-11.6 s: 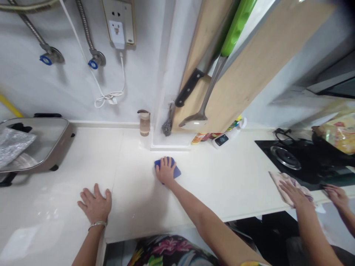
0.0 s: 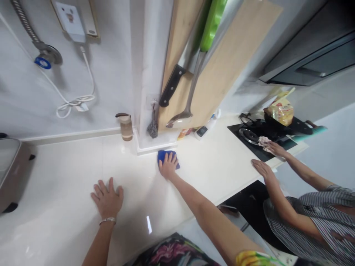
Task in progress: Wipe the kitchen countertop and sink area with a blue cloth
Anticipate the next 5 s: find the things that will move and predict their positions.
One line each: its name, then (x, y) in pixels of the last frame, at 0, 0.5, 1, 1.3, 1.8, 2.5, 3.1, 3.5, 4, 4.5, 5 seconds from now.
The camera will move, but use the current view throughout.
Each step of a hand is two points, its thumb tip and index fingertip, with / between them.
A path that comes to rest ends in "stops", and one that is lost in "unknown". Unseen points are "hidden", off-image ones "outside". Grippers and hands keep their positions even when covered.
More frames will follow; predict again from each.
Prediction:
blue cloth: (168, 160) (142, 186) (143, 197) (144, 195) (145, 196) (150, 199) (144, 195) (145, 189) (142, 210) (129, 170) (126, 151)
right hand: (160, 161)/(167, 154) (132, 194)/(138, 178) (176, 195)/(173, 187) (191, 202)/(184, 193) stops

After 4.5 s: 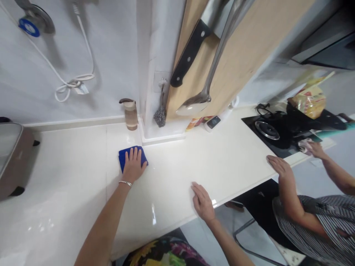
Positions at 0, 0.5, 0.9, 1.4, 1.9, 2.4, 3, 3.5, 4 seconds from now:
blue cloth: (133, 160) (130, 141) (128, 157) (118, 184) (119, 143) (117, 133) (149, 169) (148, 203) (18, 259)
left hand: (145, 162)/(140, 150) (138, 142)/(137, 134) (140, 158)/(136, 147) (132, 186)/(129, 172) (130, 143)/(126, 134) (126, 133)/(123, 125) (161, 172)/(157, 159) (160, 215)/(162, 196) (44, 246)/(33, 231)

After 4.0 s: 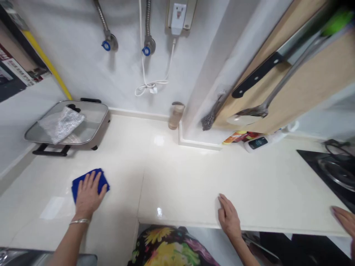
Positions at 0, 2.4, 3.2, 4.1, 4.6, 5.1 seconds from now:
blue cloth: (90, 185) (119, 122) (157, 132) (167, 188) (103, 190) (83, 191)
left hand: (105, 184)/(99, 173) (125, 117)/(116, 114) (165, 134)/(163, 127) (176, 199)/(180, 184) (113, 195)/(113, 180) (98, 188)/(88, 175)

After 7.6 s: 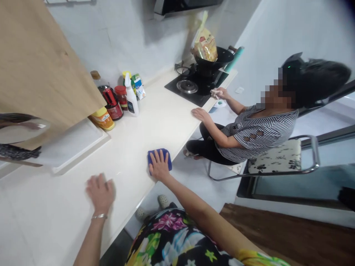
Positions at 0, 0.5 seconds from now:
blue cloth: (159, 160) (177, 144)
right hand: (150, 165)/(150, 154) (171, 146)/(170, 138)

